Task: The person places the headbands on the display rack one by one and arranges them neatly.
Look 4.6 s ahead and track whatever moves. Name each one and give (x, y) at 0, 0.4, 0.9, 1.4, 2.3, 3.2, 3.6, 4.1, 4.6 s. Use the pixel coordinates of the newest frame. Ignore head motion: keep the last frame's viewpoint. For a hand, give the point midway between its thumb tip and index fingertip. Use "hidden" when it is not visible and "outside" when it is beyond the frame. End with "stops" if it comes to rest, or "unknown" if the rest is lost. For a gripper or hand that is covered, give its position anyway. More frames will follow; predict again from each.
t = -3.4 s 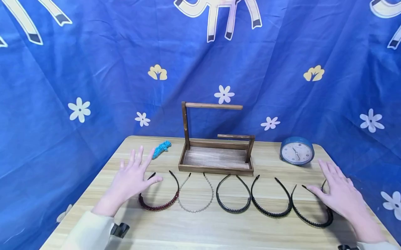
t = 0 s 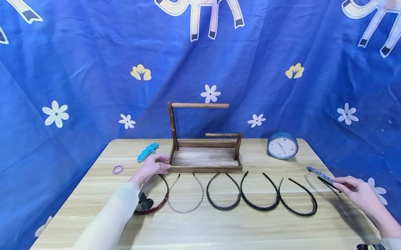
blue glittery headband: (325, 177) (320, 167) (307, 156) (291, 145) (267, 123) (249, 107) (238, 107) (218, 108) (198, 110)
right hand: (326, 184) (319, 171) (306, 160) (288, 151) (260, 128) (240, 102) (228, 99) (210, 100) (189, 102)

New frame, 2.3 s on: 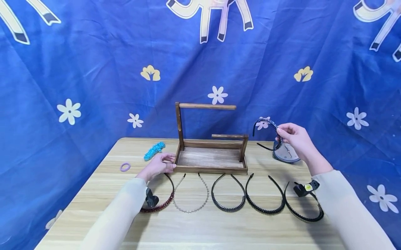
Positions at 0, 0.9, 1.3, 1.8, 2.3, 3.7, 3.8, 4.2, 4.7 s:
blue glittery headband: (274, 125) (256, 109) (245, 109) (225, 109) (205, 111) (183, 115) stops
right hand: (267, 130) (247, 103) (235, 101) (217, 101) (196, 103) (173, 107) (174, 106) (175, 105) (181, 109)

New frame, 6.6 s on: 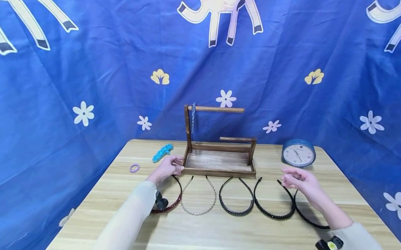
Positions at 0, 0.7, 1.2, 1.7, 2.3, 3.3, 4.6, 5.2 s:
black toothed headband: (320, 226) (320, 226) (320, 226) (330, 226) (327, 212) (316, 184) (299, 143) (282, 122)
right hand: (274, 175) (317, 198) (321, 218) (315, 228) (311, 211) (308, 185) (288, 140) (271, 115)

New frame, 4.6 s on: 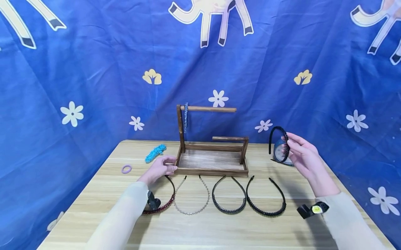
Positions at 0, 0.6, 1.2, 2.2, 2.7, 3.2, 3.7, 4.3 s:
black toothed headband: (286, 140) (271, 120) (255, 110) (219, 113) (203, 115) (198, 117) stops
right hand: (278, 139) (262, 115) (246, 103) (210, 107) (194, 108) (188, 110) (185, 111) (192, 116)

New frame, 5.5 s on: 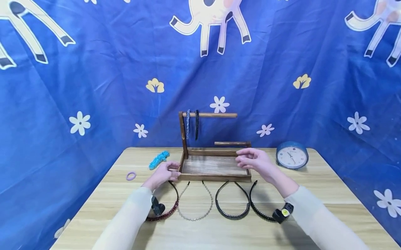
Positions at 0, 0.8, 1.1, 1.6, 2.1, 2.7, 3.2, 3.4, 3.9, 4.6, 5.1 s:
black braided headband: (268, 219) (268, 219) (268, 219) (265, 217) (266, 217) (265, 215) (266, 206) (266, 203) (266, 189) (269, 171) (272, 161)
right hand: (228, 156) (265, 194) (266, 209) (263, 221) (262, 223) (262, 220) (263, 210) (263, 206) (265, 193) (266, 172) (268, 160)

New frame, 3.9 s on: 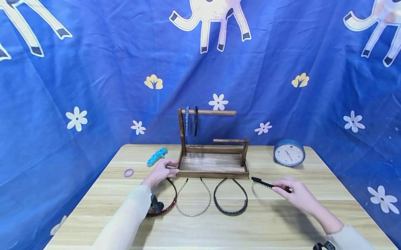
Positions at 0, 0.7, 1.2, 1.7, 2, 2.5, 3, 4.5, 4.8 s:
black braided headband: (268, 185) (271, 168) (274, 158) (280, 142) (281, 134) (278, 117) (264, 109) (215, 118) (211, 119)
right hand: (263, 190) (264, 169) (266, 158) (271, 142) (273, 134) (268, 116) (253, 107) (203, 108) (199, 110)

